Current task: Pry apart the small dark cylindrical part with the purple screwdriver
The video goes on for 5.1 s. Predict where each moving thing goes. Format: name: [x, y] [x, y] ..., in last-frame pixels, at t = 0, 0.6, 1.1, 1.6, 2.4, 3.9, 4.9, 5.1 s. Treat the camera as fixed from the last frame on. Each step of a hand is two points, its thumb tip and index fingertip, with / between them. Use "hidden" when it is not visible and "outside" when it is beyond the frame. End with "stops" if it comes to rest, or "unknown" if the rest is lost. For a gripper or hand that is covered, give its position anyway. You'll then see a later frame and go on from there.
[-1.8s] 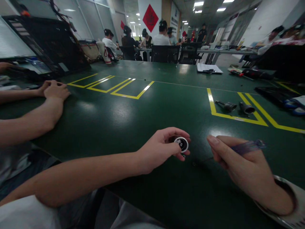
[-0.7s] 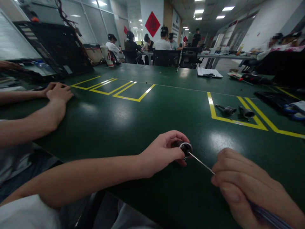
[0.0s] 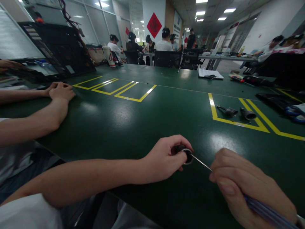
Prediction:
small dark cylindrical part with metal rim: [186, 155] [186, 155] [185, 156] [185, 155] [187, 156] [185, 146] [186, 154] [186, 155]
purple screwdriver: [238, 194] [226, 206] [224, 203] [221, 199] [218, 204] [241, 201] [224, 199] [222, 200]
left hand: [190, 157]/[194, 153] [189, 157]/[195, 153] [187, 155]/[194, 153] [188, 155]/[194, 152] [189, 155]/[193, 151] [186, 148]/[189, 139] [187, 154]/[193, 149] [187, 154]/[193, 149]
right hand: [217, 176]/[214, 190] [205, 184]/[202, 200] [203, 182]/[201, 196] [199, 180]/[198, 193] [200, 185]/[202, 201] [221, 181]/[218, 196] [204, 180]/[201, 191] [200, 180]/[198, 191]

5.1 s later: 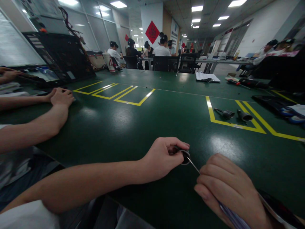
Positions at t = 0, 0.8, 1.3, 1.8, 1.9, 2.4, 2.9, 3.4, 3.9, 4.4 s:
small dark cylindrical part with metal rim: [184, 156] [177, 127] [171, 117] [171, 120] [171, 119] [172, 119] [171, 120] [171, 119] [171, 121] [173, 125]
purple screwdriver: [217, 198] [237, 140] [193, 119] [195, 129] [195, 128] [191, 123] [189, 124] [195, 124] [194, 124] [198, 127]
left hand: [185, 156]/[191, 151] [180, 135]/[181, 123] [180, 124]/[174, 119] [178, 123]/[173, 123] [178, 123]/[173, 122] [179, 124]/[174, 123] [179, 124]/[173, 123] [179, 124]/[173, 122] [178, 124]/[174, 123] [176, 126]/[174, 126]
right hand: [197, 181]/[195, 191] [212, 130]/[210, 141] [194, 114]/[190, 118] [185, 126]/[183, 130] [185, 125]/[182, 129] [191, 119]/[187, 122] [191, 120]/[187, 122] [196, 118]/[194, 123] [196, 117]/[193, 123] [189, 121]/[186, 129]

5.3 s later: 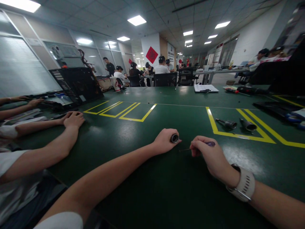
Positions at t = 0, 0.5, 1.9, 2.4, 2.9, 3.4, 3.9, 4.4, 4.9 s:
small dark cylindrical part with metal rim: [174, 138] [177, 144] [176, 141] [176, 140] [176, 140] [175, 139] [175, 140] [177, 143] [176, 140]
purple screwdriver: [200, 147] [202, 146] [199, 146] [197, 140] [200, 142] [200, 144] [199, 145] [193, 151] [196, 142]
left hand: [181, 142]/[177, 141] [183, 149]/[180, 147] [180, 143]/[178, 142] [181, 143]/[178, 142] [180, 143]/[178, 142] [181, 143]/[177, 142] [181, 143]/[177, 142] [180, 145]/[179, 144] [183, 145]/[178, 143]
right hand: [191, 142]/[191, 150] [192, 140]/[193, 148] [189, 139]/[189, 148] [194, 133]/[193, 141] [195, 135]/[196, 143] [193, 138]/[194, 145] [189, 140]/[188, 149] [184, 147]/[185, 154] [193, 134]/[191, 143]

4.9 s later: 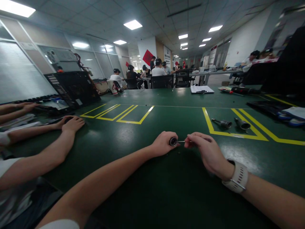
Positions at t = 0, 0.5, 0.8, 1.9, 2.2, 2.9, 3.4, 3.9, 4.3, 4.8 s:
small dark cylindrical part with metal rim: [173, 141] [174, 142] [173, 142] [173, 142] [173, 142] [173, 142] [173, 140] [169, 136] [162, 136] [156, 131]
purple screwdriver: [192, 142] [193, 145] [194, 140] [192, 138] [192, 145] [192, 141] [194, 139] [195, 137] [197, 132] [172, 145]
left hand: [181, 146]/[176, 144] [179, 145]/[176, 145] [180, 146]/[176, 145] [180, 146]/[175, 144] [179, 144]/[175, 144] [178, 144]/[175, 145] [178, 143]/[175, 142] [175, 140]/[171, 138] [168, 139]/[164, 136] [161, 131]/[159, 132]
right hand: [188, 135]/[187, 143] [182, 142]/[183, 150] [187, 133]/[186, 140] [186, 131]/[186, 139] [182, 142]/[184, 150] [183, 137]/[185, 147] [185, 139]/[189, 149] [187, 137]/[188, 139] [187, 131]/[186, 131] [167, 150]/[164, 148]

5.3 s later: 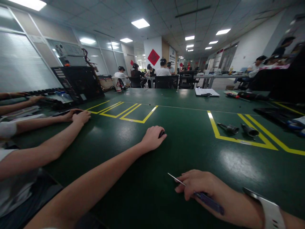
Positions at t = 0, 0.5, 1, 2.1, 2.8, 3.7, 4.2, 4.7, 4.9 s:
small dark cylindrical part with metal rim: [162, 133] [165, 137] [182, 160] [186, 152] [190, 162] [191, 169] stops
purple screwdriver: [197, 194] [209, 183] [210, 169] [230, 185] [249, 216] [230, 215] [228, 213] [228, 215] [229, 216]
tiny dark ring: hidden hidden hidden [200, 202] [196, 179] hidden hidden hidden hidden
left hand: [166, 135]/[165, 133] [166, 142]/[167, 136] [183, 168]/[184, 161] [191, 158]/[191, 145] [194, 168]/[196, 155] [196, 171]/[198, 163] stops
right hand: [198, 199]/[185, 203] [205, 188]/[201, 194] [207, 174]/[201, 174] [210, 177]/[214, 198] [226, 202]/[218, 206] [211, 201]/[201, 196] [212, 200]/[201, 197] [212, 200]/[202, 200] [212, 199]/[203, 201]

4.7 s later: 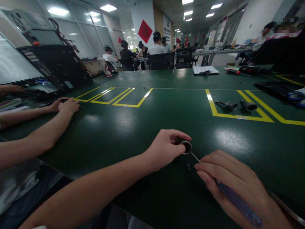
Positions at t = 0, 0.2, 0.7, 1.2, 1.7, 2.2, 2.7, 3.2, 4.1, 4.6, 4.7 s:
small dark cylindrical part with metal rim: [186, 147] [186, 146] [187, 146] [185, 148] [183, 143] [184, 142] [183, 140] [185, 144] [182, 138] stops
purple screwdriver: [221, 186] [222, 187] [222, 187] [221, 187] [233, 155] [222, 156] [223, 184] [217, 179] [225, 154] [218, 178] [224, 182]
tiny dark ring: [188, 166] [188, 166] [188, 166] [188, 166] [188, 166] [190, 166] [186, 146] hidden hidden hidden hidden
tiny dark ring: [189, 169] [189, 169] [189, 169] [189, 169] [189, 169] [189, 169] [189, 169] [189, 169] [189, 167] [185, 160] hidden
left hand: [189, 149]/[193, 140] [189, 149]/[194, 140] [191, 148]/[195, 140] [189, 147]/[194, 141] [187, 144]/[189, 137] [187, 145]/[190, 135] [185, 145]/[188, 133] [187, 146]/[191, 138] [184, 143]/[183, 129] stops
right hand: [205, 173]/[195, 174] [205, 173]/[196, 175] [205, 174]/[195, 175] [204, 175]/[195, 178] [216, 149]/[213, 165] [204, 149]/[205, 165] [205, 175]/[197, 174] [202, 172]/[192, 166] [210, 145]/[210, 162] [203, 169]/[204, 182] [206, 172]/[206, 185]

